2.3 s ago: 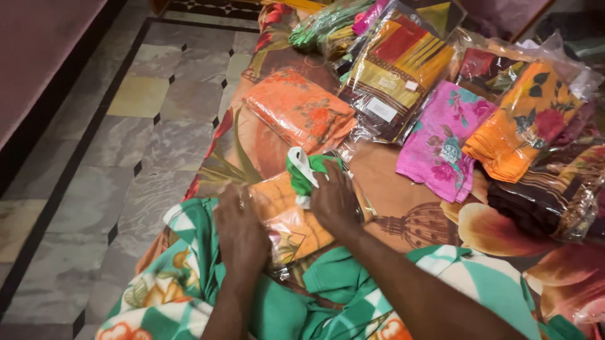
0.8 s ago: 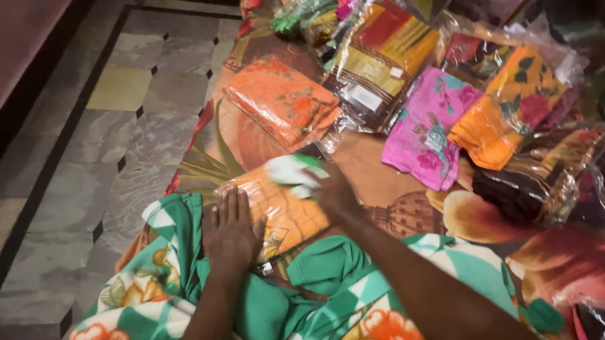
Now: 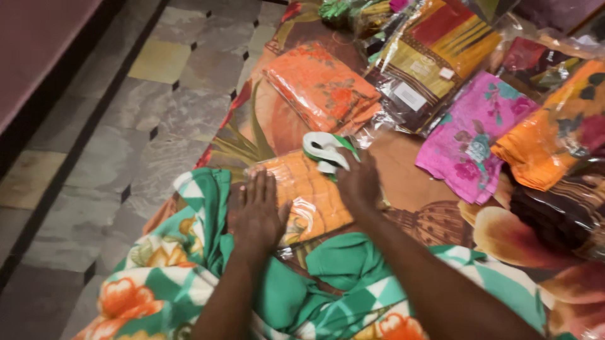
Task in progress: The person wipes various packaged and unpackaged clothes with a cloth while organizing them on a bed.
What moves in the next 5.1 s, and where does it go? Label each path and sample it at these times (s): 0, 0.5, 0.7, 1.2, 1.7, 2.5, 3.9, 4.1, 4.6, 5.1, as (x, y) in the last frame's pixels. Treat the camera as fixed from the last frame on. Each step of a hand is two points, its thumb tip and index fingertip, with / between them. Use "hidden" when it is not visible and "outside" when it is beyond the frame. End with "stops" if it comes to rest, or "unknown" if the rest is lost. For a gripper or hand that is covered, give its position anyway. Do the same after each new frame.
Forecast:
green and white wiping cloth: (329, 153) (350, 174) (416, 175) (430, 201) (430, 201) (430, 201) (430, 201) (430, 201) (464, 219) (460, 224)
packaged orange saree with brown border: (304, 200) (312, 201) (323, 198) (338, 191) (458, 169) outside hidden hidden hidden hidden
pink floral saree: (475, 135) (475, 135) (475, 135) (475, 135) (475, 135) (475, 135) (475, 135) (475, 135) (500, 151) (476, 147)
left hand: (290, 202)/(270, 174) (293, 210)/(270, 180) (288, 207)/(265, 180) (274, 198)/(276, 202) unknown
right hand: (339, 172)/(337, 151) (369, 198)/(362, 175) (425, 195)/(427, 173) (282, 235)/(291, 207) (431, 153)/(429, 130) outside outside outside (495, 188)/(510, 204) (465, 150)/(454, 152)

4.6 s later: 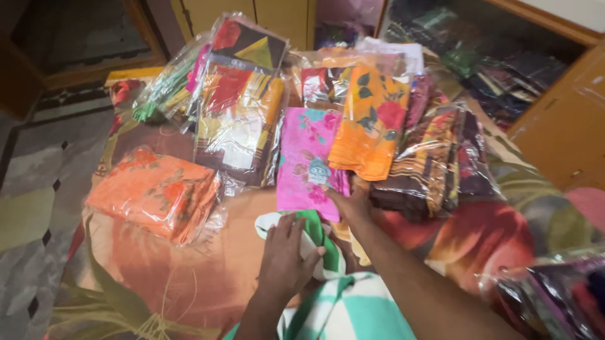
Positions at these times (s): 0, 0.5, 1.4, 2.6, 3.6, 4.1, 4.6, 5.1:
green and white wiping cloth: (306, 234) (291, 249) (282, 288) stops
pink floral saree: (310, 162) (285, 171) (183, 300) (187, 301) (193, 299) (187, 299) (129, 232) (41, 229)
left hand: (321, 251)/(299, 220) (319, 255)/(316, 254) (116, 329)/(128, 328) (151, 334)/(151, 328) (170, 309)/(167, 308) (216, 292)/(201, 277) (126, 322)/(147, 317) outside
right hand: (325, 191)/(348, 195) (278, 179)/(274, 182) outside (146, 331)/(152, 322) (172, 301)/(179, 283) (239, 234)/(241, 229) outside (23, 70)/(20, 40)

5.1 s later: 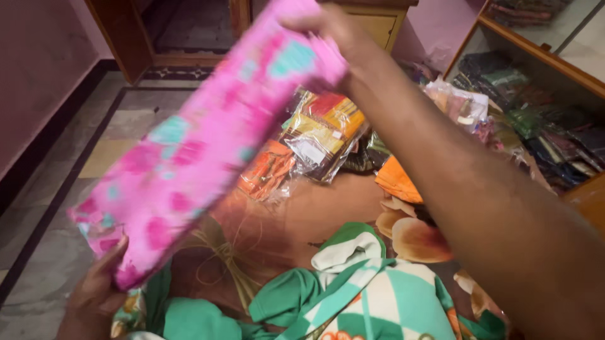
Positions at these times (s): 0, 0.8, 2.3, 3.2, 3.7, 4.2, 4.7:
pink floral saree: (208, 146) (268, 240) (272, 239) (273, 237) (281, 233) (277, 230) (264, 235)
left hand: (122, 241)/(136, 232) (182, 260)/(185, 263) (180, 238)/(173, 239) (179, 262)/(161, 246) (207, 242)/(179, 218) (218, 251)/(189, 229) (218, 255)/(193, 231)
right hand: (287, 46)/(282, 29) (361, 208)/(360, 205) (355, 202)/(355, 202) (409, 265)/(412, 258) (361, 204)/(370, 205) (359, 203)/(371, 200) (263, 233)/(276, 208)

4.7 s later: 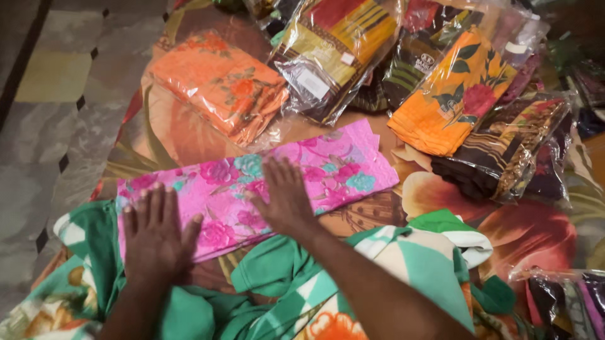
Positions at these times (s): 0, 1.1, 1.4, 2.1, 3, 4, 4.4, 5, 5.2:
pink floral saree: (255, 194) (245, 193) (220, 190) (216, 193) (216, 189) (248, 190) (252, 197) (252, 189) (248, 187)
left hand: (198, 216)/(166, 187) (161, 204)/(134, 200) (152, 196)/(143, 198) (163, 195)/(155, 200) (148, 184)/(150, 189) (199, 201)/(201, 190) (205, 205)/(193, 195) (245, 189)/(232, 158) (237, 189)/(214, 156)
right hand: (253, 191)/(270, 160) (299, 153)/(301, 150) (174, 181)/(194, 169) (168, 188)/(186, 180) (142, 184)/(163, 181) (295, 173)/(293, 164) (302, 188)/(302, 184) (261, 174)/(264, 153) (248, 181)/(258, 155)

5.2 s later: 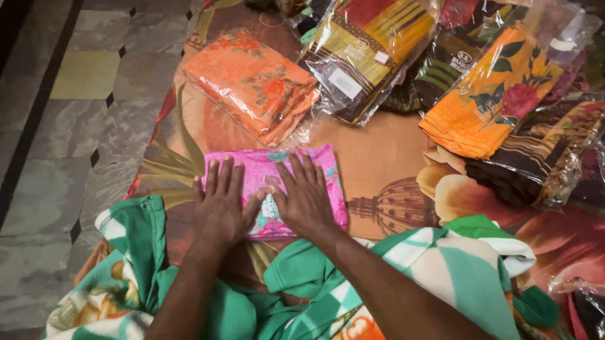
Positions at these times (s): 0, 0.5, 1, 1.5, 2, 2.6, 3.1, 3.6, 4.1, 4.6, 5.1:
pink floral saree: (272, 193) (269, 196) (279, 197) (292, 212) (240, 188) (248, 200) (260, 208) (269, 211) (263, 216) (264, 219) (485, 178)
left hand: (261, 195)/(238, 163) (252, 197)/(215, 166) (275, 188)/(252, 157) (269, 206)/(249, 196) (217, 203)/(225, 196) (229, 214)/(241, 213) (240, 225)/(236, 207) (240, 209)/(231, 207) (243, 212)/(231, 194) (233, 203)/(237, 194) (372, 152)/(405, 135)
right hand: (273, 187)/(281, 160) (304, 192)/(328, 163) (313, 208)/(316, 210) (305, 197)/(300, 192) (265, 152)/(254, 150) (276, 201)/(266, 204) (285, 231)/(300, 213) (294, 208)/(310, 202) (280, 196)/(284, 196) (274, 207)/(270, 202) (462, 150)/(445, 142)

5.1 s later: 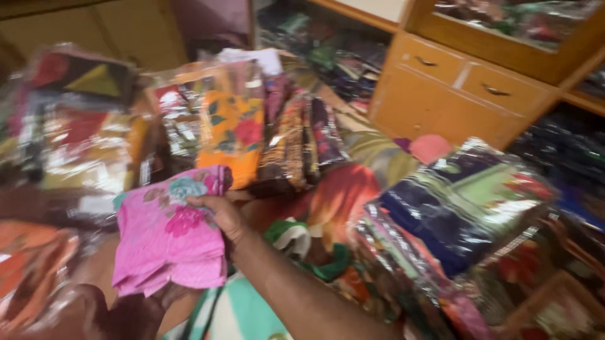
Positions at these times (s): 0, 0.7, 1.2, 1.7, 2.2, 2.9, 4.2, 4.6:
pink floral saree: (174, 230) (286, 189) (338, 166) (371, 185) (363, 185) (346, 182) stops
packaged yellow-orange saree with red rose print: (232, 132) (232, 132) (232, 132) (232, 132) (232, 132) (232, 132) (231, 183) (76, 240)
left hand: (77, 271)/(122, 230) (258, 201)/(256, 187) (286, 177)/(292, 163) (350, 197)/(339, 183) (335, 206)/(330, 211) (221, 223)/(215, 222) (216, 176)/(218, 180) (54, 262)/(65, 257)
right hand: (192, 204)/(180, 206) (344, 188)/(310, 176) (363, 126)/(342, 132) (390, 170)/(391, 164) (373, 149)/(374, 147) (292, 163)/(310, 152) (236, 172)/(242, 172) (81, 228)/(79, 200)

